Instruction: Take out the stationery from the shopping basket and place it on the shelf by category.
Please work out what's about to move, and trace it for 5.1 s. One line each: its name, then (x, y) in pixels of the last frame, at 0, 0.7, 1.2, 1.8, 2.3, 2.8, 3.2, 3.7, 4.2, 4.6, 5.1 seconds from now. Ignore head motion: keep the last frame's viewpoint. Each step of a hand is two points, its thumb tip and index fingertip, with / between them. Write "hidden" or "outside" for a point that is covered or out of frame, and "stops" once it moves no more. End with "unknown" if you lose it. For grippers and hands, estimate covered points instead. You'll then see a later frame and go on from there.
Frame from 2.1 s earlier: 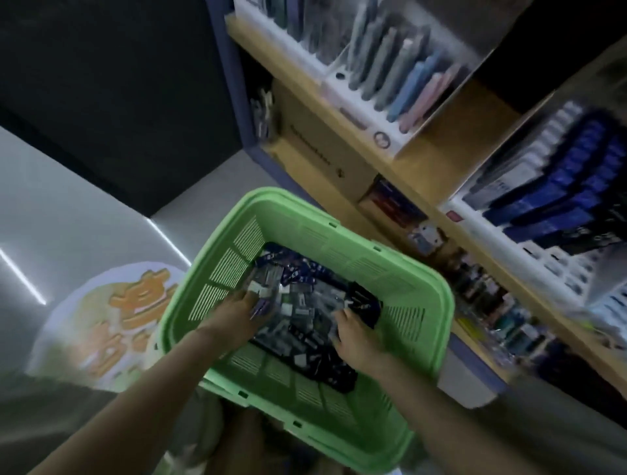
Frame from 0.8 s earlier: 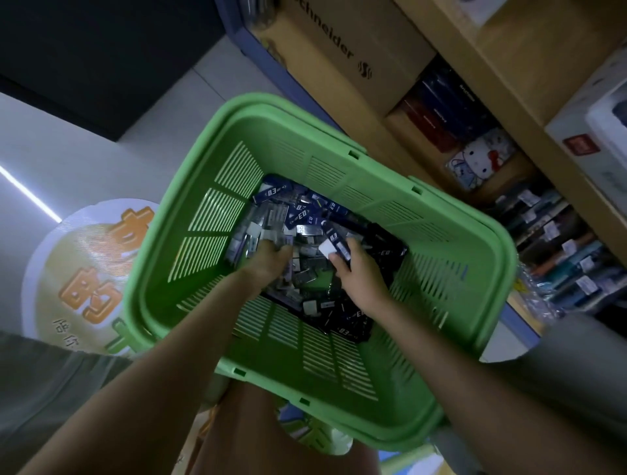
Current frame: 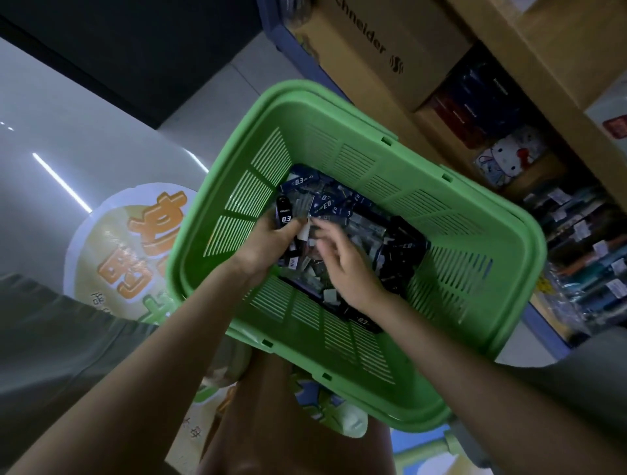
clear slim lead case: hidden hidden hidden (394, 167) outside hidden hidden hidden hidden hidden hidden
black lead case: (285, 217) (280, 212) (281, 239) (314, 242) (375, 240) hidden hidden hidden hidden hidden hidden
clear slim lead case: hidden hidden (266, 223) (283, 219) (314, 188) hidden hidden hidden hidden hidden hidden
left hand: (304, 214)/(303, 212) (301, 207)/(298, 208) (299, 240)/(295, 231) (346, 230)/(326, 222) (461, 211)/(427, 218) unknown
right hand: (319, 236)/(314, 213) (320, 260)/(327, 251) (345, 250)/(339, 239) (376, 192)/(375, 203) (591, 216)/(541, 178) unknown

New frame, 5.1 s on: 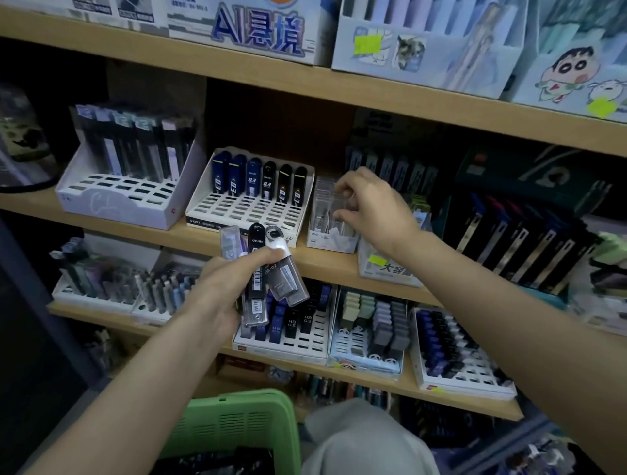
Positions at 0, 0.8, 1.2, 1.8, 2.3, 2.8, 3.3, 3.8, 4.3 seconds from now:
grey lead case with white cap: (288, 271) (364, 223) (385, 202) (377, 209) (384, 211) hidden hidden hidden hidden
grey lead case with white cap: (277, 278) (304, 282) (317, 279) (321, 279) (309, 276) (390, 197) (376, 207) stops
black lead case: (256, 267) (285, 273) (299, 270) (302, 274) (288, 273) (281, 283) (284, 283) (289, 284) (308, 289)
grey lead case with white cap: hidden hidden hidden hidden hidden hidden hidden (291, 317) (300, 330)
clear slim lead case: (232, 245) (260, 245) (273, 243) (277, 245) (262, 248) (255, 257) (259, 258) (265, 260) (287, 270)
left hand: (286, 250)/(268, 252) (314, 256)/(301, 257) (329, 253)/(303, 253) (330, 256)/(316, 257) (316, 256)/(312, 260) (308, 264)/(296, 268) (310, 265)/(298, 268) (315, 267)/(304, 274) (350, 270)/(331, 276)
right hand: (336, 208)/(336, 188) (361, 215)/(369, 198) (387, 193)/(389, 181) (382, 201)/(378, 186) (303, 284)/(298, 257) (380, 203)/(395, 184) (376, 213)/(380, 201) (373, 204)/(376, 195) (319, 236)/(317, 240)

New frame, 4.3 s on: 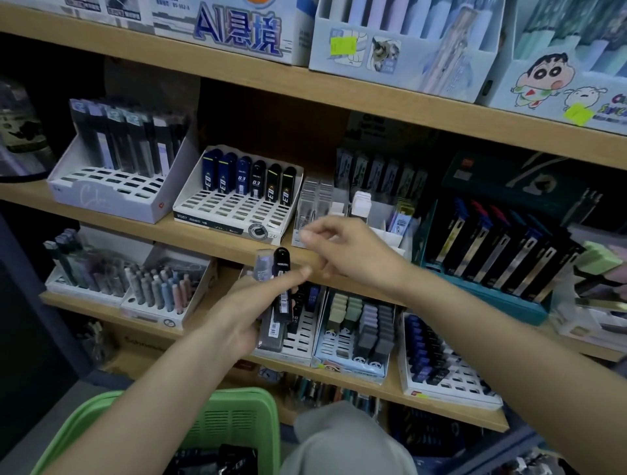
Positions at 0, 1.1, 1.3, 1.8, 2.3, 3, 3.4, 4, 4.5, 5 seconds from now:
black lead case: (282, 286) (262, 177) (267, 177) (261, 180) (257, 181) stops
grey lead case with white cap: (273, 326) (158, 307) (159, 305) (158, 306) (163, 307) (163, 301) (160, 300) (204, 244) (392, 191) (357, 213)
clear slim lead case: (264, 266) (139, 262) (139, 261) (140, 265) (145, 265) (142, 263) (142, 265) (155, 270) (213, 266) (238, 267)
purple lead box: hidden hidden hidden hidden hidden hidden hidden (172, 307) (225, 306) (247, 309)
left hand: (322, 269)/(310, 274) (185, 250)/(183, 270) (181, 247)/(181, 268) (180, 252)/(179, 271) (184, 254)/(183, 271) (178, 247)/(181, 265) (159, 240)/(189, 257) (169, 251)/(184, 274) (227, 242)/(241, 269) (256, 248)/(269, 274)
right hand: (297, 234)/(296, 239) (260, 155)/(262, 146) (264, 156)/(265, 146) (256, 163)/(255, 156) (252, 174)/(250, 165) (249, 173)/(254, 148) (143, 302)/(157, 258) (208, 228)/(209, 221) (394, 177)/(402, 166) (358, 206)/(357, 204)

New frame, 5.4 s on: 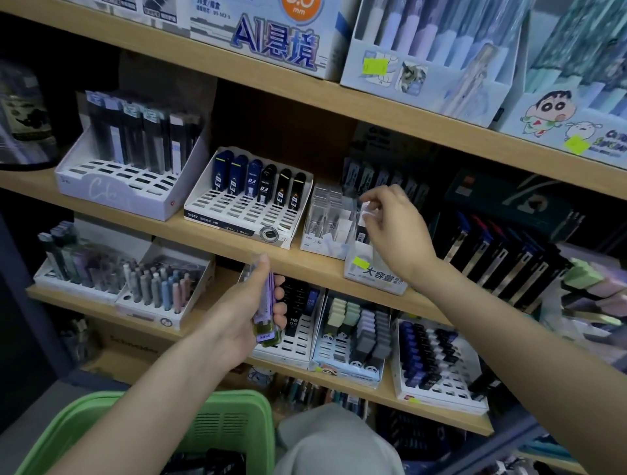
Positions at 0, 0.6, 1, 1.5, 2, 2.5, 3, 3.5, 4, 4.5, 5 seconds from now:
clear slim lead case: (261, 279) (253, 288) (286, 259) (352, 209) (338, 221) (332, 220) hidden hidden hidden hidden hidden
purple lead box: (265, 311) (241, 333) (242, 315) (226, 307) (230, 308) (254, 305) (264, 289) (294, 281) (360, 298) (423, 239) (408, 234)
purple lead box: hidden hidden hidden hidden hidden hidden (246, 275) (267, 310) (308, 309) (343, 314) (335, 306)
left hand: (272, 253)/(287, 282) (250, 276)/(274, 294) (257, 272)/(270, 295) (241, 262)/(256, 284) (246, 265)/(259, 286) (252, 275)/(274, 286) (256, 265)/(277, 271) (262, 245)/(286, 275) (335, 273)/(339, 291) (353, 274)/(360, 290) (341, 273)/(349, 286)
right hand: (368, 211)/(361, 198) (242, 302)/(253, 266) (288, 254)/(289, 244) (354, 199)/(354, 186) (331, 212)/(333, 206) (333, 212)/(325, 200) (246, 315)/(256, 291) (305, 293)/(296, 285) (362, 317)/(369, 287) (448, 230)/(442, 232) (414, 216)/(409, 210)

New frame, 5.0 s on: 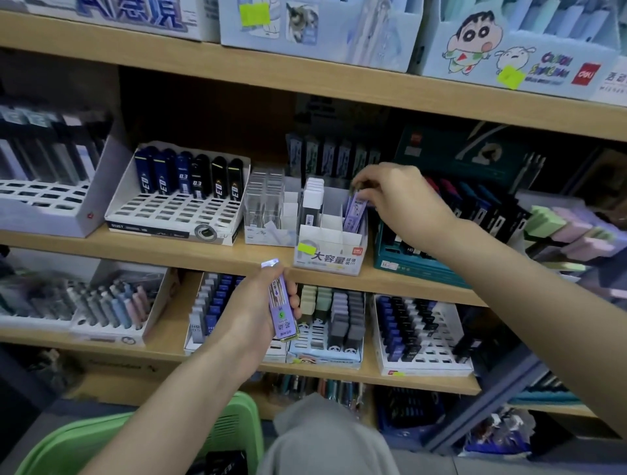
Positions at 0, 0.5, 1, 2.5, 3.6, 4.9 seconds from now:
purple lead box: (357, 208) (356, 204) (355, 210) (373, 205) (341, 237) (351, 216)
purple lead box: (280, 301) (273, 301) (276, 303) (282, 268) (283, 237) (299, 241)
left hand: (285, 263)/(292, 277) (280, 265)/(286, 278) (281, 267)/(290, 279) (278, 232)/(290, 235) (306, 225)/(315, 221) (315, 234)/(312, 246)
right hand: (358, 188)/(354, 182) (362, 182)/(360, 176) (362, 183)/(357, 180) (385, 188)/(388, 174) (355, 236)/(352, 217) (350, 198)/(346, 190)

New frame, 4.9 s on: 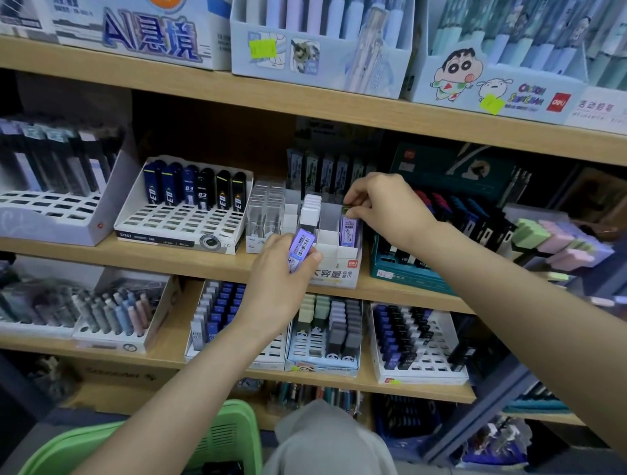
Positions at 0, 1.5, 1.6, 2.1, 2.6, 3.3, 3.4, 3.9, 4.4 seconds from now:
purple lead box: (349, 227) (356, 212) (356, 212) (356, 212) hidden hidden hidden hidden hidden
purple lead box: (300, 251) (323, 255) (325, 254) (356, 229) (354, 228) (353, 232) (352, 231) (339, 236) hidden
left hand: (315, 244)/(312, 255) (334, 246)/(323, 230) (327, 241)/(311, 221) (327, 234)/(331, 214) (330, 268)/(333, 245) (328, 273)/(332, 244) (326, 273)/(331, 244) (136, 420)/(131, 416) outside
right hand: (348, 210)/(344, 202) (327, 243)/(320, 251) (330, 254)/(328, 262) (365, 212)/(357, 190) (354, 211)/(346, 199) (356, 216)/(354, 203) (358, 215)/(357, 204) (229, 341)/(230, 329) outside

